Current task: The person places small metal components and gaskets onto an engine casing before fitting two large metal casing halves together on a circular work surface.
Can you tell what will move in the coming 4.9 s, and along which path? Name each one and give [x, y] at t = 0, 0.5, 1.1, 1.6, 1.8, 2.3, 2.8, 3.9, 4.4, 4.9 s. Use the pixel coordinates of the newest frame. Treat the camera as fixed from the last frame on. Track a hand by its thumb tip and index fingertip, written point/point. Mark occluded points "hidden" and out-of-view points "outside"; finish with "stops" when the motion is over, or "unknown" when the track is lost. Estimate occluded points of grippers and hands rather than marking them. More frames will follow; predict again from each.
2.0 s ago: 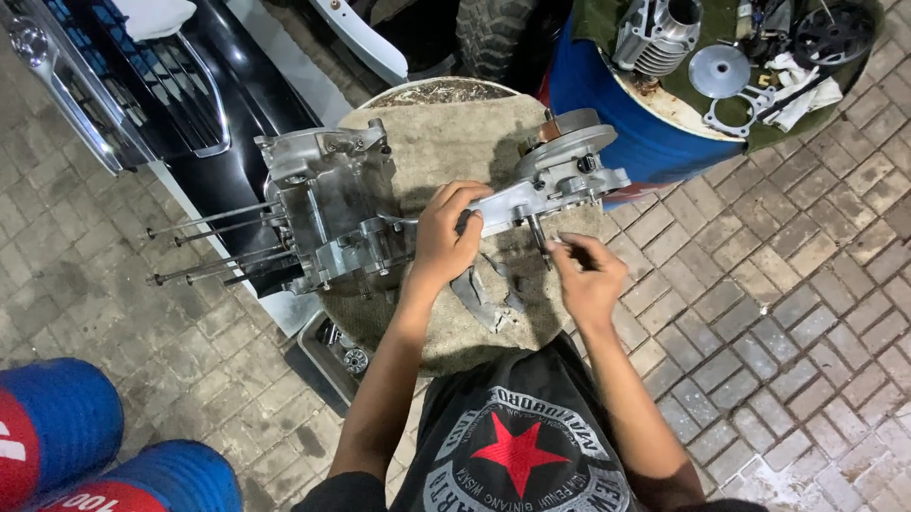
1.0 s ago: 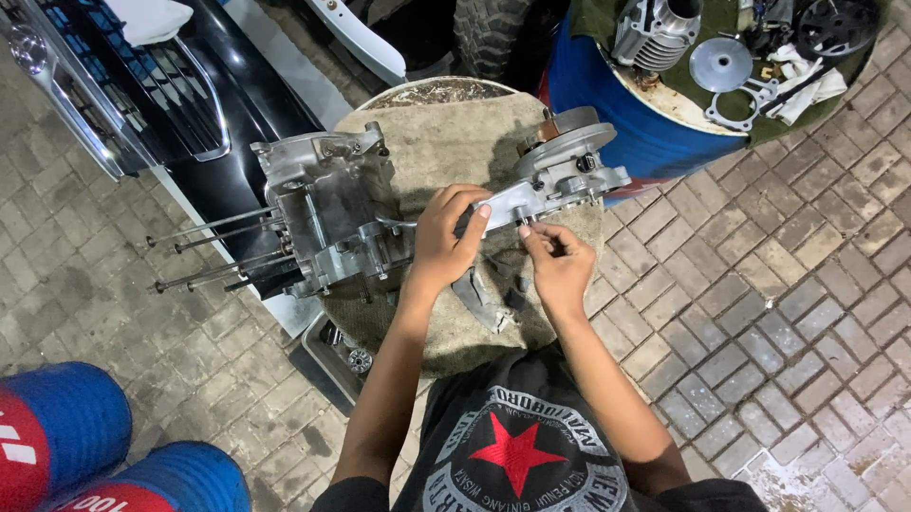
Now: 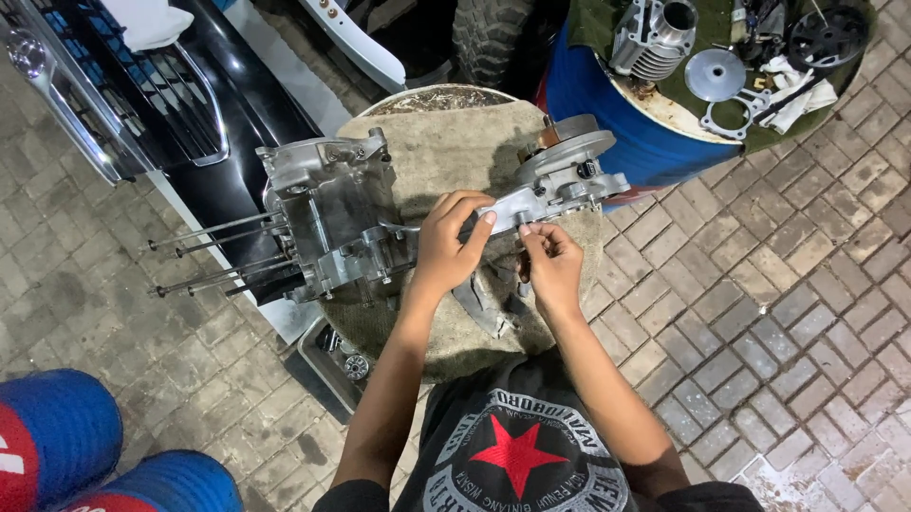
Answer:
grey cleaning rag: [487, 303] [487, 303] [487, 303] [487, 303] [487, 303] [487, 303] [487, 303] [487, 303] [470, 299] [602, 202]
small grey sandpaper piece: [524, 225] [522, 221] [530, 218] [529, 218] [523, 217] [525, 219] [532, 220] hidden hidden [513, 305]
right hand: [527, 227]/[525, 233] [531, 226]/[524, 236] [541, 219]/[515, 240] [539, 216]/[515, 237] [536, 220]/[521, 236] [536, 218]/[517, 233] [545, 222]/[523, 236] [500, 254]/[485, 277] [476, 320]/[490, 313] [561, 219]/[569, 214]

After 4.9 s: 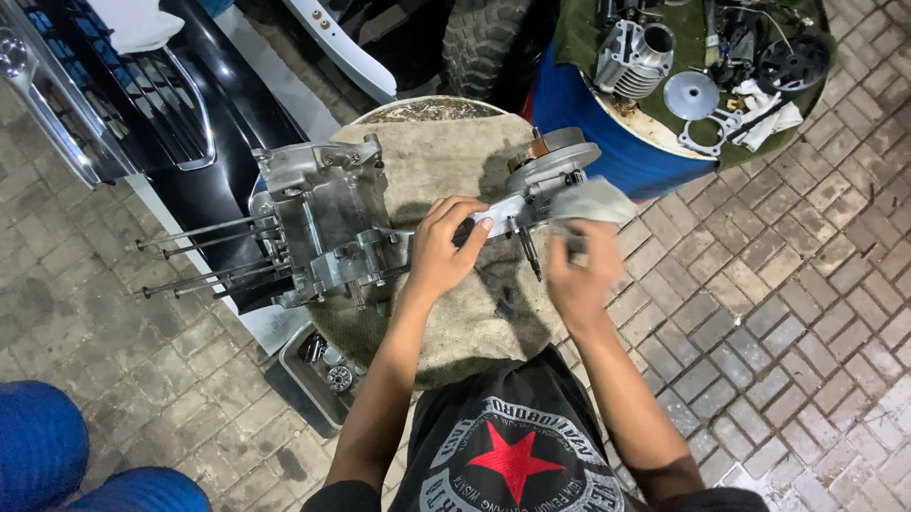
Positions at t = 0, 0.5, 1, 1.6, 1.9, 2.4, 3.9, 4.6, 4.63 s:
grey cleaning rag: [592, 206] [509, 189] [506, 206] [479, 216] [488, 214] [484, 216] [460, 189] [460, 219] [460, 220]
left hand: [488, 218]/[490, 209] [493, 218]/[492, 210] [461, 202]/[475, 186] [430, 203]/[452, 182] [435, 203]/[456, 185] [441, 207]/[456, 193] [435, 201]/[456, 188] [407, 197]/[451, 184] [406, 198]/[450, 184]
right hand: [551, 224]/[560, 219] [477, 251]/[498, 190] [445, 284]/[476, 222] [439, 293]/[481, 230] [429, 296]/[470, 218] [520, 250]/[517, 241] [442, 280]/[456, 225] [479, 285]/[473, 218] [483, 295]/[473, 225]

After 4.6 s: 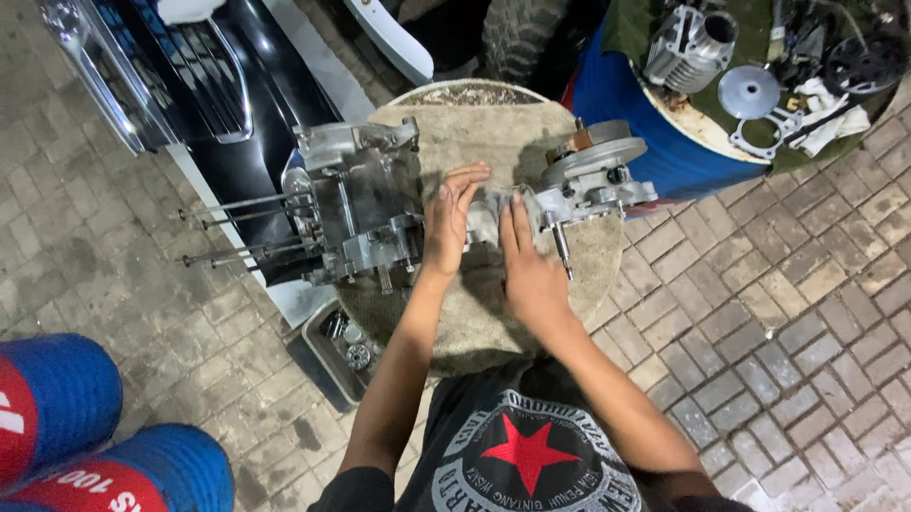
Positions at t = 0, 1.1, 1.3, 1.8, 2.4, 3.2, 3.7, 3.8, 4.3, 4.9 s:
grey cleaning rag: [498, 212] [500, 212] [519, 213] [622, 255] [571, 202] [563, 189] [506, 191] [514, 179] [487, 224] [504, 215]
left hand: [442, 185]/[487, 173] [467, 184]/[494, 178] [472, 186]/[494, 179] [482, 186]/[496, 178] [482, 189]/[492, 179] [481, 192]/[496, 187] [450, 189]/[484, 180] [451, 191]/[486, 182] [450, 201]/[489, 189] [442, 205]/[486, 187]
right hand: [510, 289]/[506, 217] [526, 253]/[515, 197] [527, 258]/[522, 203] [664, 252]/[653, 254] [557, 272]/[562, 225] [562, 220]/[543, 200] [500, 262]/[502, 206] [507, 251]/[519, 198] [477, 297]/[476, 237] [499, 283]/[498, 224]

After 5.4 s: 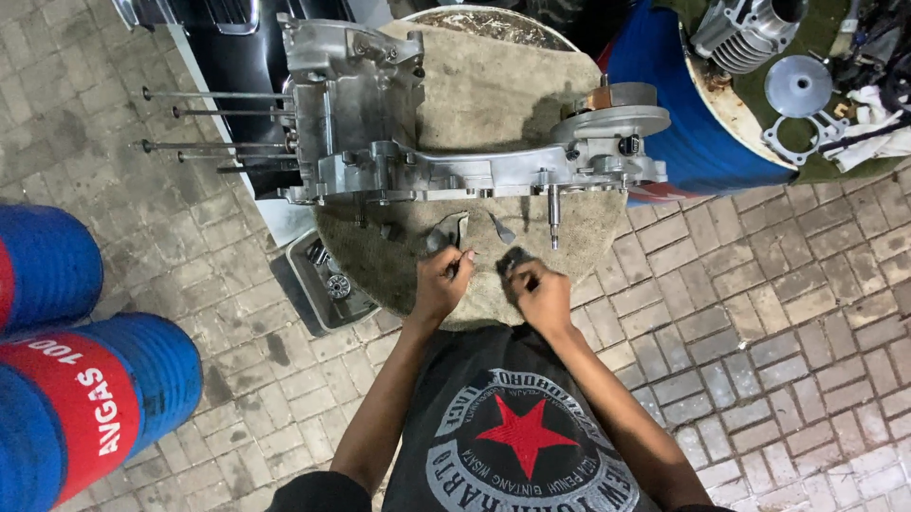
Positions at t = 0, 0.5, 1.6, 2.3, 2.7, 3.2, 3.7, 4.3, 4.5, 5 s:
silver engine casing: [416, 161] [416, 161] [393, 152] [393, 150] [393, 149] [393, 147] [390, 147] stops
small grey sandpaper piece: [512, 262] [510, 273] [496, 179] [492, 189] [498, 184] [491, 189] [517, 182] [517, 200] [499, 208] [489, 193]
left hand: [468, 250]/[461, 276] [475, 267]/[474, 256] [390, 136]/[391, 144] [392, 133]/[394, 145] [398, 140]/[395, 148] [400, 134]/[399, 143] [401, 143]/[397, 146] stops
right hand: [513, 282]/[512, 278] [503, 283]/[505, 275] [483, 176]/[488, 189] [483, 190]/[485, 202] [484, 184]/[488, 199] [477, 189]/[480, 201] [504, 180]/[504, 196] [507, 194]/[515, 191] [495, 203]/[497, 199] [484, 188]/[498, 197]

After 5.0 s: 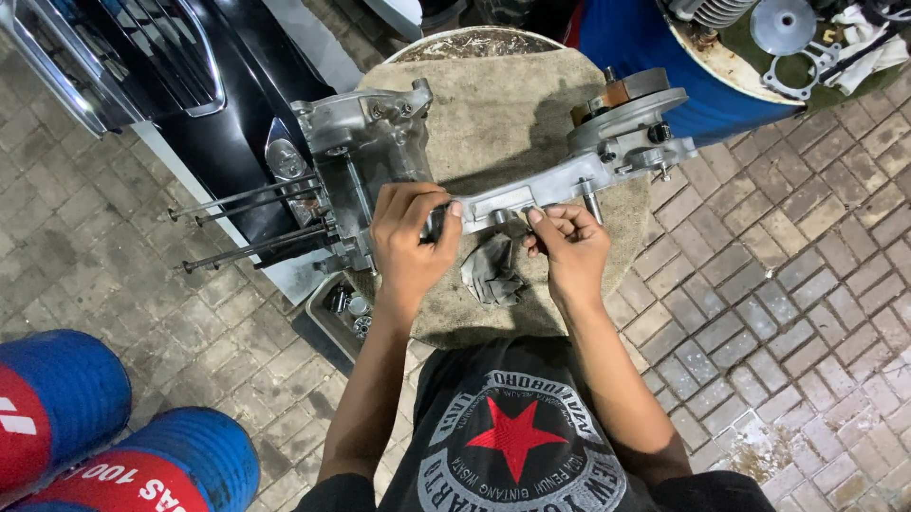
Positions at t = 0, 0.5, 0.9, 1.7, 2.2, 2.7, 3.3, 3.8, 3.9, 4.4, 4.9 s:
small grey sandpaper piece: [528, 210] [527, 231] [538, 237] [539, 212] [528, 203] [518, 227] [513, 246] [513, 239] [513, 237] [508, 243] [507, 249]
left hand: [452, 199]/[449, 201] [526, 232]/[519, 233] [531, 240]/[532, 237] [513, 245]/[505, 244] [499, 217]/[488, 216] [505, 233]/[505, 221] [502, 232]/[511, 241] [500, 232]/[507, 242] [506, 238]/[510, 232] [497, 235]/[507, 239] [499, 236]/[505, 251]
right hand: [535, 212]/[550, 216] [533, 235]/[542, 230] [544, 238]/[539, 248] [547, 218]/[544, 214] [532, 202]/[541, 202] [525, 231]/[536, 224] [521, 239]/[528, 245] [509, 244]/[513, 233] [517, 240]/[520, 233] [515, 241]/[508, 242] [507, 256]/[506, 247]

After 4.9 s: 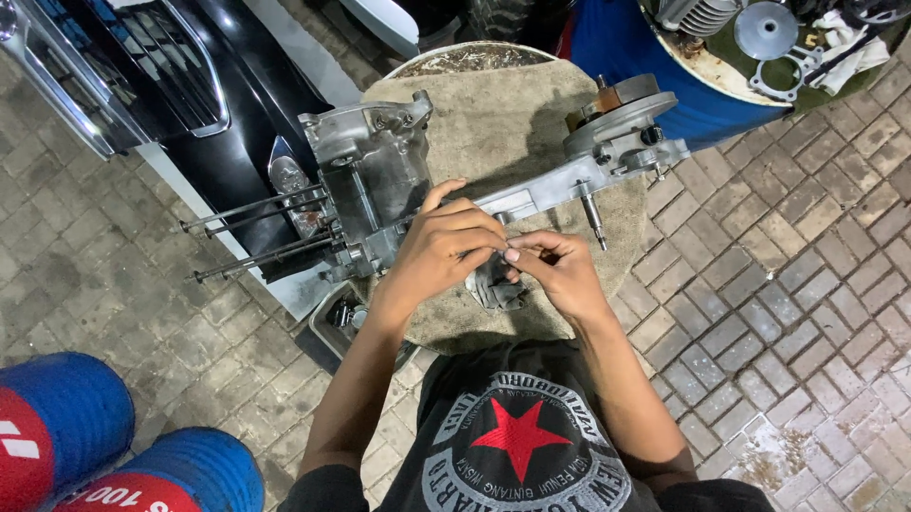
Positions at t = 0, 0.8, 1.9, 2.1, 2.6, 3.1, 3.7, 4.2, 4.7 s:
small grey sandpaper piece: [507, 249] [509, 259] [506, 230] [528, 217] [538, 206] [550, 210] [568, 196] [555, 199] [536, 204]
left hand: [499, 236]/[505, 250] [501, 261]/[501, 264] [499, 240]/[506, 235] [495, 241]/[504, 237] [488, 242]/[498, 242] stops
right hand: [508, 257]/[506, 248] [510, 268]/[510, 270] [519, 236]/[511, 225] [532, 231]/[523, 220] [549, 224]/[538, 211] [553, 226]/[543, 210] [573, 216]/[566, 201] [557, 219]/[550, 206] [539, 214]/[534, 209]

